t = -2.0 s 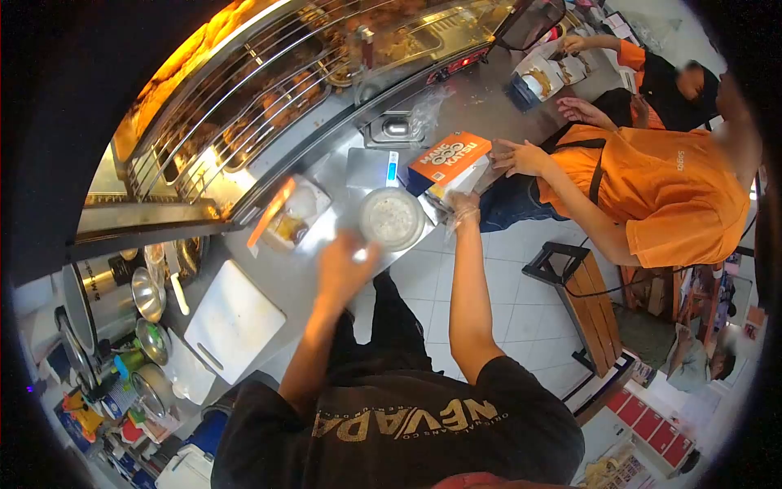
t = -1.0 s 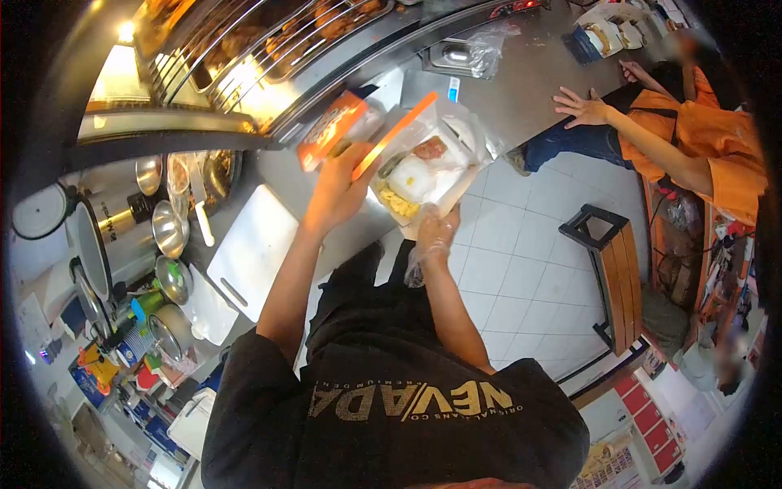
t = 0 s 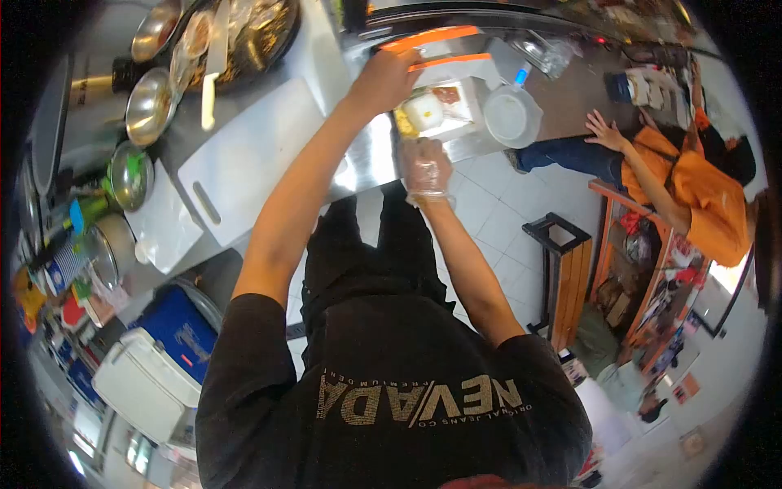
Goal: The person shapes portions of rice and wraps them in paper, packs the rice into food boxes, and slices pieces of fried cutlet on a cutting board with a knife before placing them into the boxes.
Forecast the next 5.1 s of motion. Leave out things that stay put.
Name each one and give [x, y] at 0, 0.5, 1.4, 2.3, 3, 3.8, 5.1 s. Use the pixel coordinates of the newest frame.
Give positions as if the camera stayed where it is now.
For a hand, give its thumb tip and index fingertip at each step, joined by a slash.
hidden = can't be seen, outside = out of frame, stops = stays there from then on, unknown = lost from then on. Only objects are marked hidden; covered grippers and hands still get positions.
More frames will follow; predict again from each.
fried cutlet: hidden hidden hidden hidden hidden [306, 112] [271, 156]
knife with cream handle: [215, 61] [215, 61] [215, 61] [215, 61] [215, 61] [215, 61] [263, 175]
left hand: [423, 71]/[420, 60] [410, 73]/[413, 66] [430, 148]/[423, 116] [369, 280]/[358, 279] [355, 289]/[354, 287] [299, 277]/[300, 276] [244, 107]/[236, 116]
right hand: [407, 150]/[414, 147] [407, 138]/[414, 139] [567, 49]/[566, 36] [692, 49]/[695, 47] unknown

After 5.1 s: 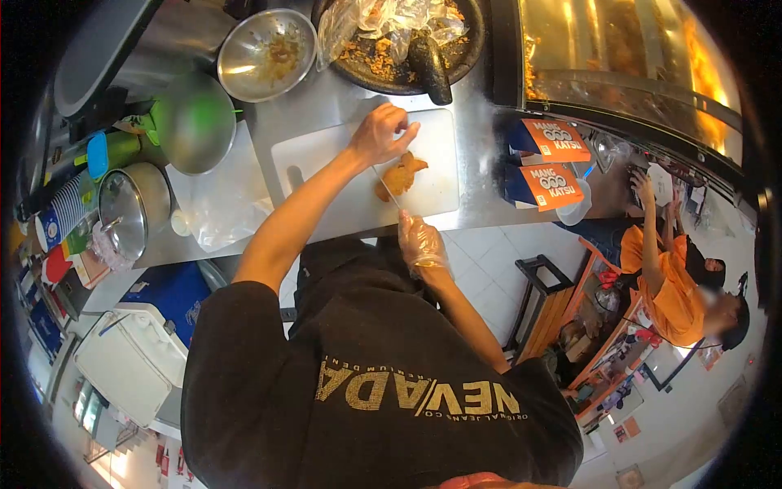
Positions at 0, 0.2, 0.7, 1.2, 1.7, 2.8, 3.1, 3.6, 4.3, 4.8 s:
fried cutlet: [401, 176] [401, 176] [401, 176] [401, 176] [401, 176] [393, 174] [455, 208] [577, 237] [566, 189] [559, 192]
knife with cream handle: [389, 192] [379, 185] [385, 179] [394, 173] [413, 167] [442, 116] stops
left hand: [416, 127]/[400, 130] [398, 125]/[384, 134] [394, 115]/[385, 127] [402, 108]/[391, 122] [409, 98]/[399, 115] [312, 218]/[320, 237] [463, 205]/[449, 229] [569, 206]/[574, 203] [564, 205]/[565, 200] [524, 204]/[508, 203]
right hand: [404, 213]/[411, 230] [393, 211]/[402, 224] [404, 207]/[413, 224] [420, 195]/[428, 215] [436, 187]/[445, 211] [374, 192]/[378, 178] [456, 191]/[448, 202] [593, 230]/[585, 231] [574, 183]/[568, 186] [573, 203]/[571, 199]

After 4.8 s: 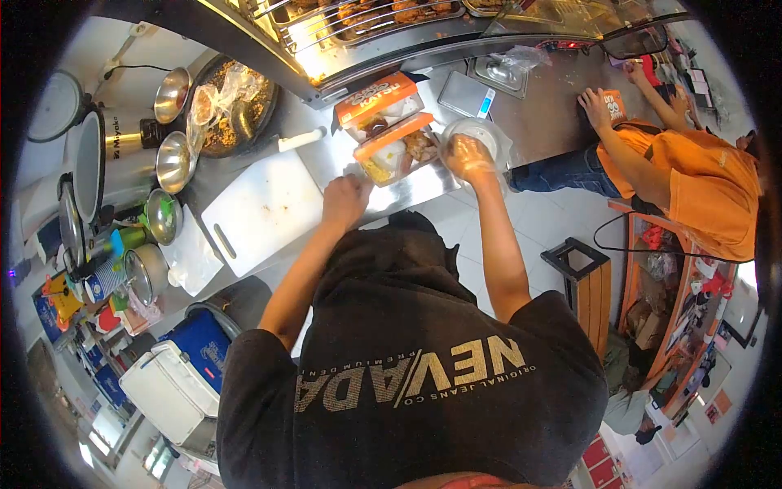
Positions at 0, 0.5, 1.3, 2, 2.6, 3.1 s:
orange and blue food box with rice: [397, 149] [393, 150] [546, 111] [571, 103] stops
fried cutlet: [419, 147] [410, 153] [551, 115] hidden hidden hidden
left hand: [367, 180]/[357, 187] [361, 172]/[357, 177] [518, 123]/[509, 122] [336, 198]/[341, 198] [314, 314]/[319, 318] [358, 332]/[359, 333]
right hand: [443, 147]/[450, 146] [424, 155]/[430, 153] [565, 122]/[565, 120] outside outside outside

